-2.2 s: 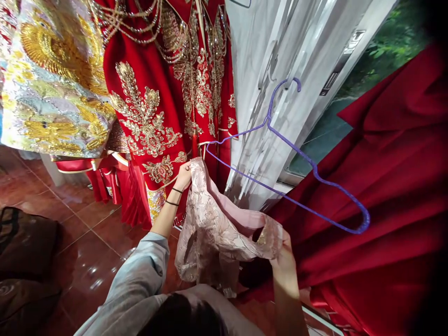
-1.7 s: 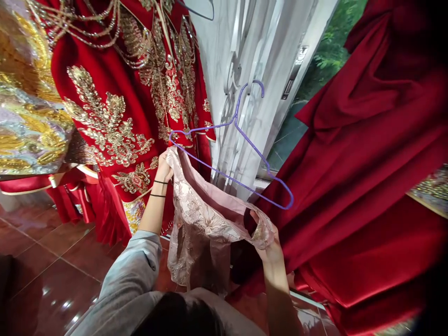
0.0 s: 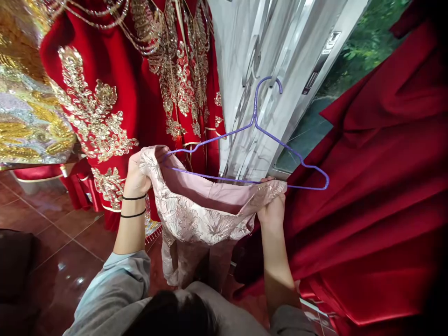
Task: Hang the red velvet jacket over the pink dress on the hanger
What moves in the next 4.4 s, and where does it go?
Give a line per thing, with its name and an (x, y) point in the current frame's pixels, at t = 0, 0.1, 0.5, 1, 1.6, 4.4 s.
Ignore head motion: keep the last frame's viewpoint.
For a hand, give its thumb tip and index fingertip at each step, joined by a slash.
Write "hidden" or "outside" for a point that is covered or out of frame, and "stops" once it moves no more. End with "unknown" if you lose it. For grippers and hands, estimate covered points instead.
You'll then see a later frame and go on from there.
pink brocade dress: (204, 226) (205, 227) (213, 224) (230, 225) (249, 224) (208, 205)
left hand: (158, 151)/(159, 150) (167, 152)/(164, 151) (189, 161)/(186, 159) (189, 148)/(193, 148) (192, 149)/(187, 157) (220, 256)/(226, 231)

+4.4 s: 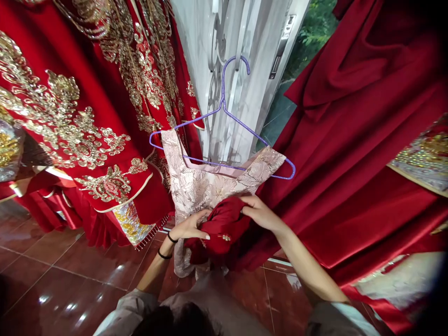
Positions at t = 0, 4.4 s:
red velvet jacket: (224, 227) (200, 161)
left hand: (214, 241)/(217, 218) (173, 155)/(171, 153)
right hand: (236, 216)/(231, 218) (184, 146)/(184, 144)

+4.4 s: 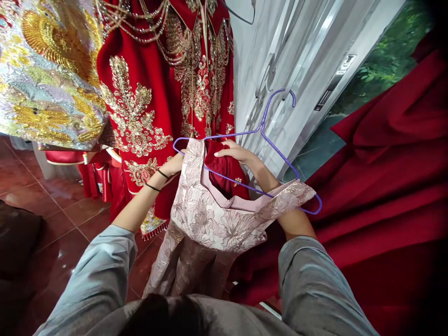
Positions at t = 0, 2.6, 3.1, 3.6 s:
left hand: (202, 161)/(200, 159) (204, 215)/(195, 216) (222, 177)/(220, 186) (228, 191)/(222, 193)
right hand: (214, 156)/(214, 154) (285, 186)/(283, 183) (293, 164)/(296, 166) (276, 205)/(279, 207)

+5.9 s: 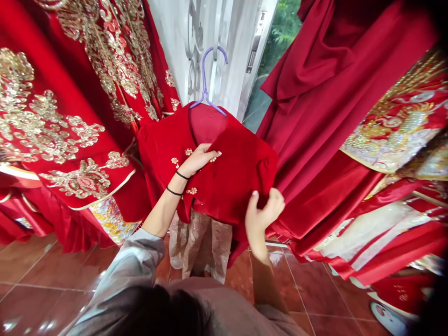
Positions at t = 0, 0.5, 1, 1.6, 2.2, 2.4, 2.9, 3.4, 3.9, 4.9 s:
red velvet jacket: (214, 168) (212, 169) (205, 169) (210, 165) (212, 170) (212, 168) (209, 172) (210, 170) (205, 166) (203, 165)
left hand: (221, 154)/(220, 155) (159, 139)/(158, 131) (164, 155)/(130, 139) (192, 180)/(194, 171) (225, 163)/(219, 165) (213, 151)/(211, 163) (188, 167)/(185, 168) (182, 158)/(180, 161) (189, 162)/(184, 162) (179, 145)/(172, 142)
right hand: (250, 191)/(266, 185) (218, 180)/(229, 164) (213, 187)/(222, 176) (231, 190)/(228, 189) (205, 208)/(210, 219) (180, 193)/(182, 192) (211, 221)/(211, 225) (231, 206)/(233, 210) unknown

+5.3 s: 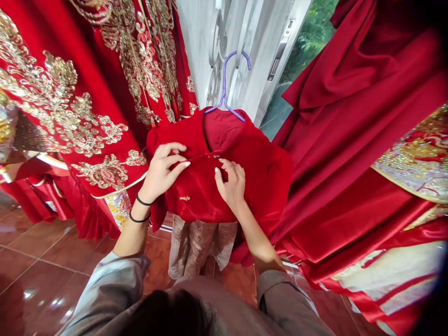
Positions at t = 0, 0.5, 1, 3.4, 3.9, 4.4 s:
pink brocade dress: (202, 243) (202, 243) (202, 243) (206, 205) (206, 202) (201, 207)
left hand: (190, 162)/(187, 166) (178, 163)/(177, 167) (178, 161)/(180, 167) (178, 177)/(176, 175) (178, 176)/(178, 177) (153, 143)/(140, 122)
right hand: (219, 169)/(219, 160) (231, 228)/(227, 226) unknown

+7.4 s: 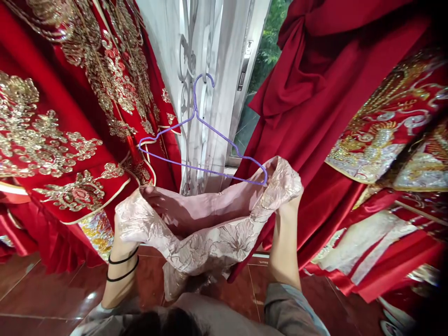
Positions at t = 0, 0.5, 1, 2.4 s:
pink brocade dress: (206, 245) (195, 236) (181, 225) (185, 215)
right hand: (266, 176)/(271, 175) (240, 170)/(237, 160) (234, 157)/(233, 153) (247, 158)/(247, 150)

